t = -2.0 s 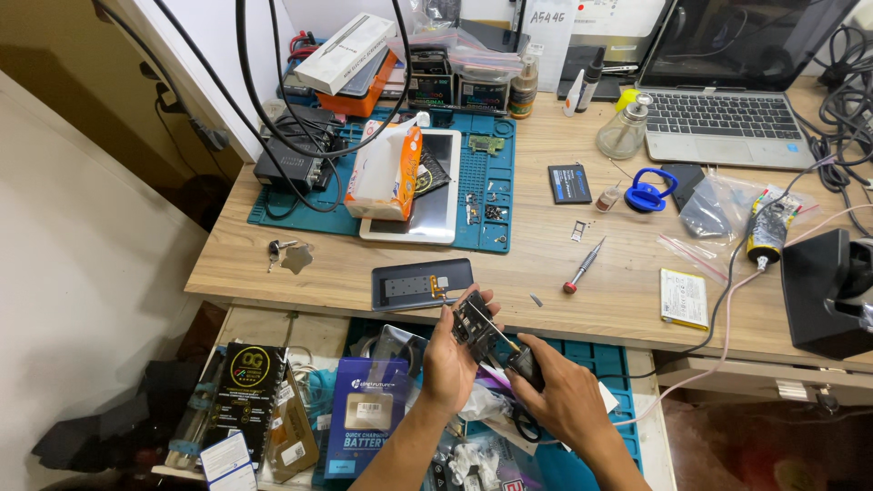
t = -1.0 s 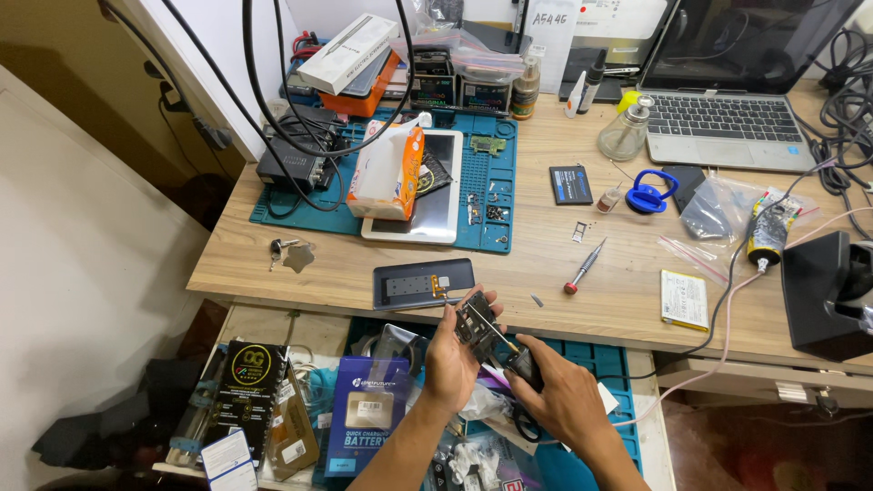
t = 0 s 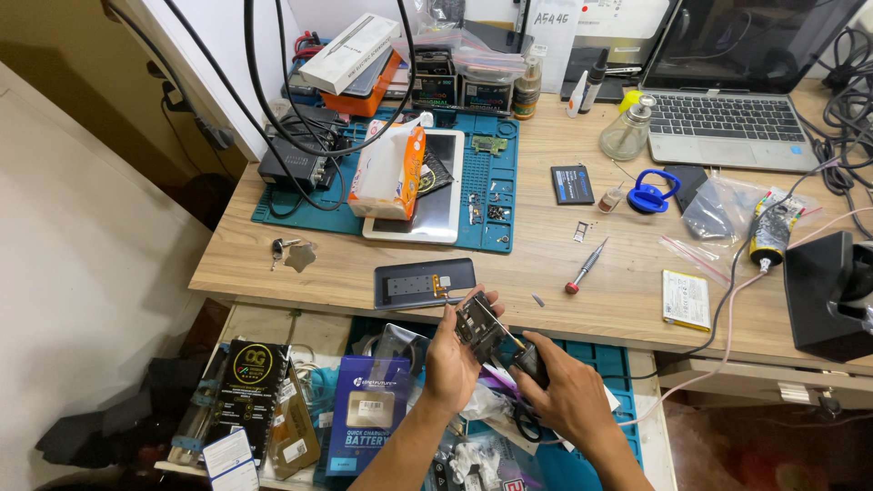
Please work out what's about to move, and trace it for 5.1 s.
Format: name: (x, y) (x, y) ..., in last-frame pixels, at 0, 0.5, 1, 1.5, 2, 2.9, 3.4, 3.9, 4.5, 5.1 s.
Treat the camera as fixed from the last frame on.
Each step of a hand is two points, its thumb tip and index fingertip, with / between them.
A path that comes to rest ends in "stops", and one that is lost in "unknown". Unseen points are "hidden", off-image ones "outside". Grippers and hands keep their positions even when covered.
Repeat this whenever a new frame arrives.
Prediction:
black phone circuit board: (477, 326) (478, 327) (478, 326) (477, 326) (478, 326) (477, 328) (477, 329) (480, 328) (483, 329) (463, 350)
left hand: (447, 307)/(479, 287) (446, 307)/(480, 288) (447, 308)/(479, 287) (447, 308)/(479, 288) (448, 308)/(480, 289) (447, 308)/(479, 288) (445, 307)/(481, 290) (442, 303)/(486, 290) (448, 303)/(479, 287) (478, 316)/(476, 325)

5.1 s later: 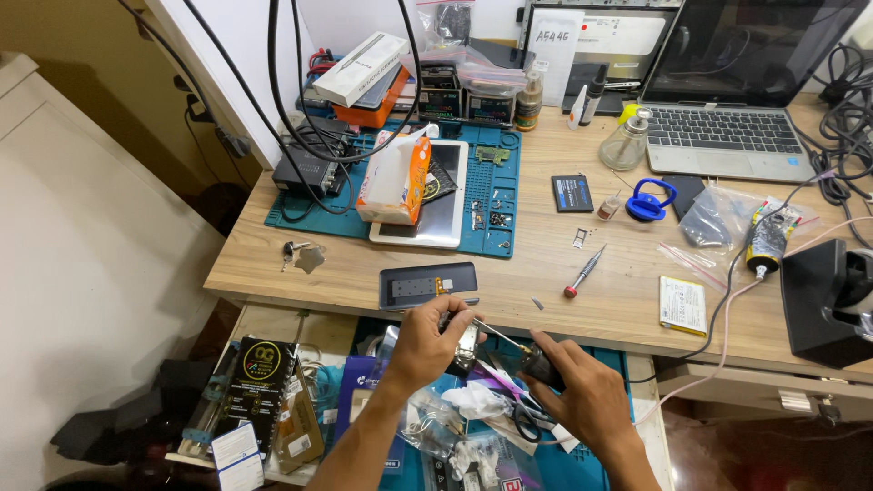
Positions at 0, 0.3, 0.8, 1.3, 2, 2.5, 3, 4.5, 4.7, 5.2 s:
black phone circuit board: (462, 346) (460, 343) (484, 345) (534, 359) (540, 367) (529, 380) (503, 301) (489, 309) stops
black rotary tool with thin metal rod: (542, 366) (546, 366) (569, 370) (588, 360) (588, 360) (572, 363) (581, 350) (532, 362) stops
left hand: (477, 314)/(475, 323) (469, 315)/(473, 316) (468, 306)/(485, 305) (485, 325)/(493, 321) (530, 343)/(533, 335) (542, 323)/(511, 348) (492, 307)/(498, 284) (482, 310)/(484, 291) stops
right hand: (525, 378)/(534, 332) (534, 372)/(538, 331) (547, 365)/(554, 325) (560, 354)/(573, 319) (558, 357)/(570, 322) (544, 369)/(553, 327) (562, 352)/(576, 318) (517, 369)/(528, 337) stops

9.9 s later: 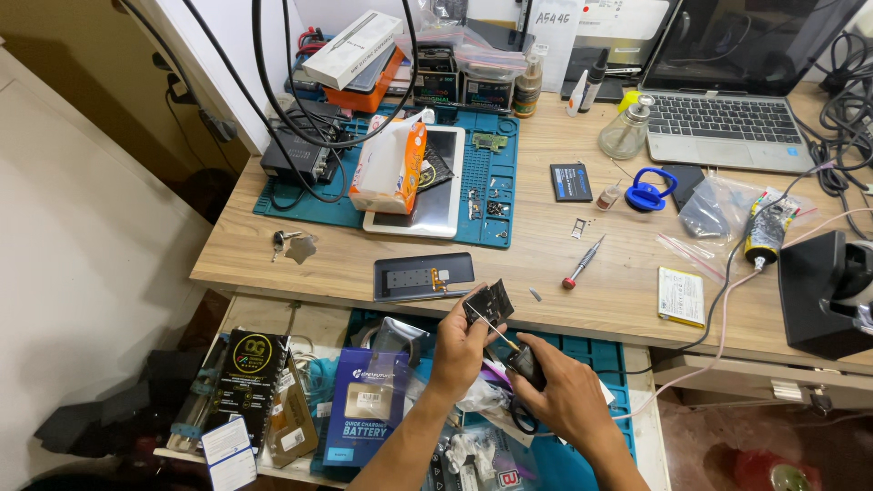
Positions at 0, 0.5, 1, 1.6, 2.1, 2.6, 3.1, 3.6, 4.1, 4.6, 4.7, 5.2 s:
black phone circuit board: (488, 307) (489, 307) (489, 307) (491, 309) (511, 317) (519, 328) (529, 332) (535, 325) (527, 328) (517, 319) (510, 317) (489, 323)
black rotary tool with thin metal rod: (525, 364) (530, 361) (539, 355) (541, 358) (555, 351) (558, 351) (566, 349) (573, 347) (567, 349) (557, 352) (564, 354) (555, 352)
left hand: (485, 318)/(489, 286) (485, 317)/(488, 286) (486, 317)/(489, 288) (486, 316)/(491, 288) (497, 318)/(499, 295) (505, 322)/(511, 298) (512, 322)/(511, 312) (501, 317)/(513, 313) (494, 314)/(505, 310) (503, 321)/(515, 302) (494, 316)/(500, 296) (493, 314)/(479, 296)
right hand: (513, 376)/(519, 338) (516, 373)/(523, 336) (523, 365)/(532, 332) (525, 366)/(533, 331) (529, 344)/(548, 310) (531, 339)/(549, 308) (540, 342)/(557, 311) (551, 335)/(564, 311) (544, 339)/(559, 314) (533, 344)/(551, 317) (536, 344)/(562, 312) (532, 357)/(553, 313)

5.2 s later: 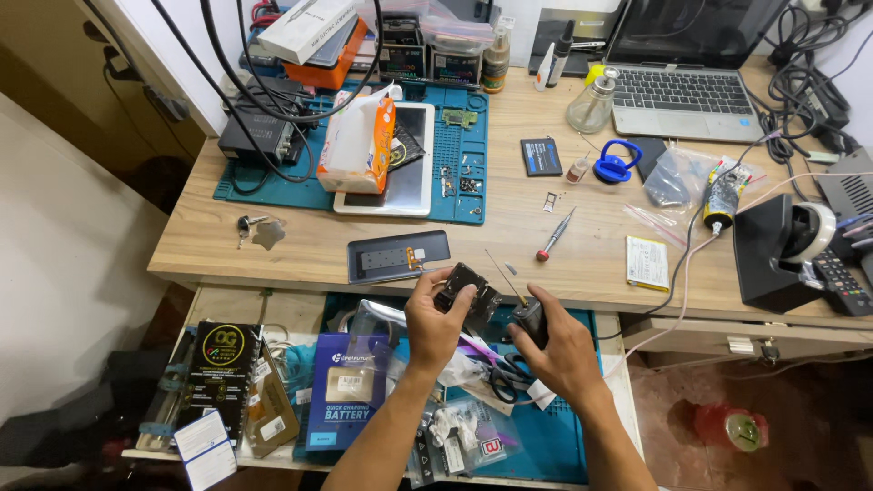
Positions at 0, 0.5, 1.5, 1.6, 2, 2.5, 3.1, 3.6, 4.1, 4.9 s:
black rotary tool with thin metal rod: (532, 321) (519, 326) stops
right hand: (510, 327)/(529, 283) (502, 336)/(512, 302) (498, 334)/(505, 303) stops

